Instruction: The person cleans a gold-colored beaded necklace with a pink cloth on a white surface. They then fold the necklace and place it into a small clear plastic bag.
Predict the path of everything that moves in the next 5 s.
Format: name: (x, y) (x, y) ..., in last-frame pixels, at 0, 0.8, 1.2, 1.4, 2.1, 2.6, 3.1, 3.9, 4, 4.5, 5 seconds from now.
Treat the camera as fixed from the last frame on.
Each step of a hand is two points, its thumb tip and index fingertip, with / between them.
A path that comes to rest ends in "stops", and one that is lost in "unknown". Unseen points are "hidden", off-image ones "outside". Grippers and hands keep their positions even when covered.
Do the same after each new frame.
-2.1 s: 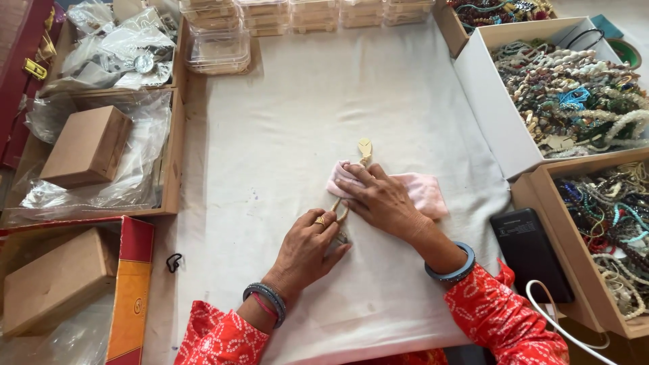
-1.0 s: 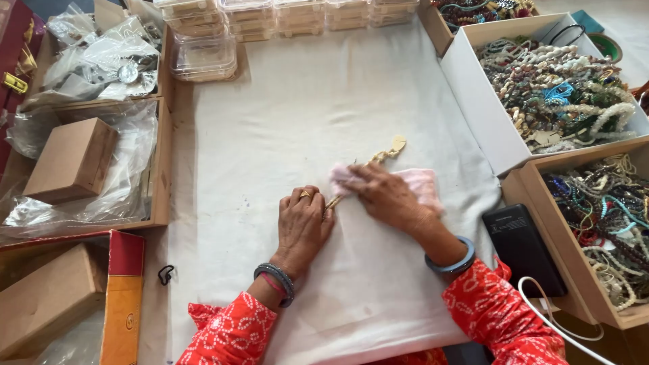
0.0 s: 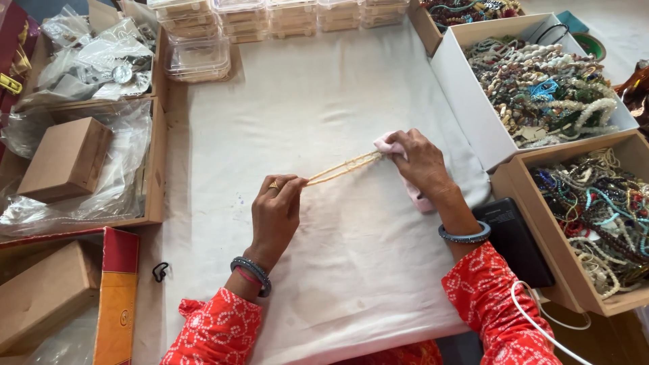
pink cloth: (401, 162) (373, 157) (392, 141) (374, 191) (371, 185) (383, 169) (388, 163) (372, 166) (392, 167) (383, 178) (368, 177)
gold beaded necklace: (345, 167) (341, 181) (350, 176) (357, 163) (354, 172) (345, 182) (345, 184) (341, 185) (346, 182) (341, 185) (334, 189)
left hand: (300, 187)/(304, 180) (315, 215)/(313, 212) (314, 214)/(310, 214) (313, 213)/(311, 210) (313, 214)/(309, 212) (314, 213)/(302, 211) (310, 215)/(308, 213) stops
right hand: (388, 155)/(388, 141) (370, 161)/(352, 146) (391, 143)/(386, 130) (332, 195)/(315, 181) (348, 188)/(332, 174) (388, 150)/(383, 136) (389, 157)/(388, 141) (369, 166)/(351, 150) (380, 158)/(376, 145) (381, 174)/(366, 168) (359, 181)/(344, 171)

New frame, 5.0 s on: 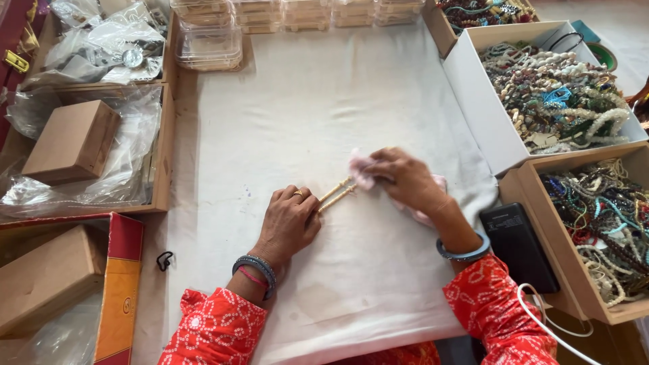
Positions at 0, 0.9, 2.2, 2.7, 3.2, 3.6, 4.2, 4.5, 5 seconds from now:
pink cloth: (380, 178) (391, 173) (466, 169) (473, 159) stops
gold beaded necklace: (343, 189) (344, 190) (355, 182) (356, 185) (365, 190) (355, 186) (360, 181) (370, 172) (363, 155)
left hand: (316, 214)/(314, 209) (316, 215)/(315, 210) (325, 211)/(309, 218) (330, 198)/(322, 188) (365, 176)/(371, 149) (350, 166)/(359, 150) (357, 167)/(367, 156) (375, 177)/(380, 166) (368, 150)/(371, 152)
right hand: (368, 182)/(354, 171) (366, 176)/(354, 156) (424, 147)/(422, 139) (390, 165)/(386, 159) (384, 166)/(378, 164) (363, 206)/(363, 190) (374, 167)/(372, 166) (377, 164)/(373, 164) (354, 180)/(367, 142)

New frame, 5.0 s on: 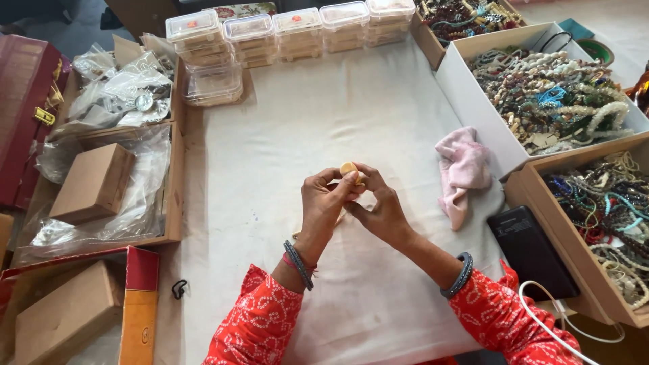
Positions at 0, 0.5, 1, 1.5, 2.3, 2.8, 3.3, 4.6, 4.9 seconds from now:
gold beaded necklace: (350, 176) (355, 199) (357, 207) (361, 205) (346, 178) (362, 189) (353, 170) (359, 183) (353, 186)
left hand: (354, 172)/(357, 172) (342, 173)/(354, 174) (351, 195)/(356, 199) (347, 191)/(351, 206) (320, 175)/(326, 184) (346, 207)/(352, 213) (334, 176)/(348, 179) (354, 191)/(360, 187) (354, 193)/(356, 196)
right hand: (344, 201)/(353, 164) (356, 188)/(354, 194) (357, 199)/(358, 201) (362, 199)/(353, 192) (375, 175)/(370, 162) (384, 171)/(379, 160) (381, 168)/(375, 156) (366, 179)/(361, 172) (367, 177)/(365, 172)

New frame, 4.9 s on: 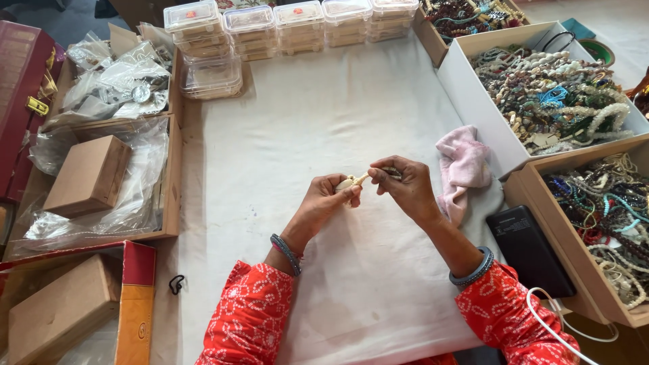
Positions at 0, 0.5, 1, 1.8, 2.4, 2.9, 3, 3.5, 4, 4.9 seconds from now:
gold beaded necklace: (358, 180) (352, 180) (349, 187) (351, 185) (351, 188) (353, 192) (351, 194) (351, 197) (352, 200) (353, 194)
left hand: (359, 187)/(360, 190) (345, 173)/(353, 182) (344, 174)/(350, 188) (349, 181)/(355, 187) (349, 175)/(357, 177) (343, 175)/(349, 178) (341, 177)/(348, 179) (334, 189)/(333, 188) (344, 220)/(332, 190) (356, 219)/(339, 183)
right hand: (372, 172)/(370, 167) (367, 177)/(365, 165) (363, 180)/(358, 185) (376, 169)/(371, 171) (362, 187)/(351, 172) (362, 187)/(353, 176) (359, 188)/(352, 178) (363, 182)/(363, 172) (362, 204)/(365, 184) (361, 203)/(357, 182)

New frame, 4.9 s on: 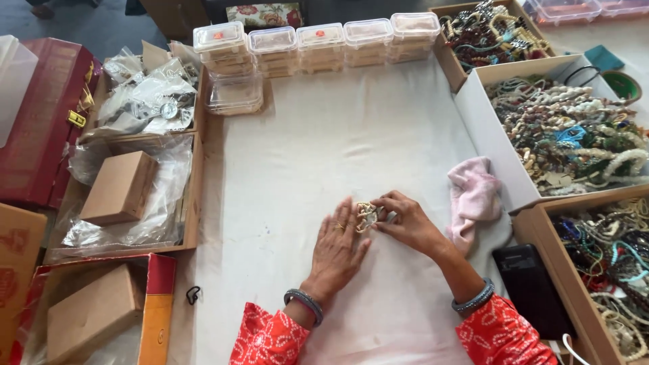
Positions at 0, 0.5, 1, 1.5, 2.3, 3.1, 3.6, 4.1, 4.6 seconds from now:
gold beaded necklace: (366, 215) (362, 214) (356, 217) (359, 216) (350, 225) stops
left hand: (368, 240)/(353, 203) (361, 243)/(351, 208) (347, 247)/(344, 225) (356, 255)/(353, 226) (327, 295)/(316, 264) outside outside outside outside
right hand: (374, 225)/(371, 204) (373, 220)/(369, 201) (360, 232)/(360, 195) (365, 229)/(369, 203) (357, 233)/(360, 195) (370, 215)/(376, 197) (371, 219)/(376, 200) (368, 224)/(372, 206) (369, 222)/(373, 206)

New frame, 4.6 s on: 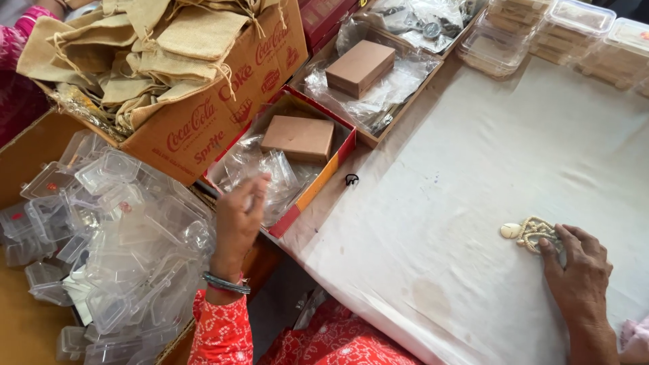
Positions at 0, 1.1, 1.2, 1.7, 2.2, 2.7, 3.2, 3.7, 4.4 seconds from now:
small clear plastic bag: (276, 174) (380, 208) (396, 208) (424, 208) (421, 211) (495, 215) (514, 226) (503, 243) (513, 216)
small clear plastic bag: hidden hidden hidden (416, 226) (404, 231) (276, 164) (285, 177) hidden hidden
left hand: (265, 183)/(269, 175) (369, 193)/(384, 192) (385, 198)/(402, 199) (404, 226)/(407, 201) (399, 233)/(403, 221) (254, 177)/(260, 169) (300, 198)/(296, 191) (499, 218)/(497, 197) (519, 209)/(509, 174)
right hand: (542, 244)/(558, 234) (427, 226)/(435, 199) (415, 222)/(423, 194) (440, 211)/(435, 211) (441, 209)/(436, 205) (513, 222)/(511, 218) (533, 235)/(531, 232) (522, 238)/(517, 232) (527, 233)/(520, 232)

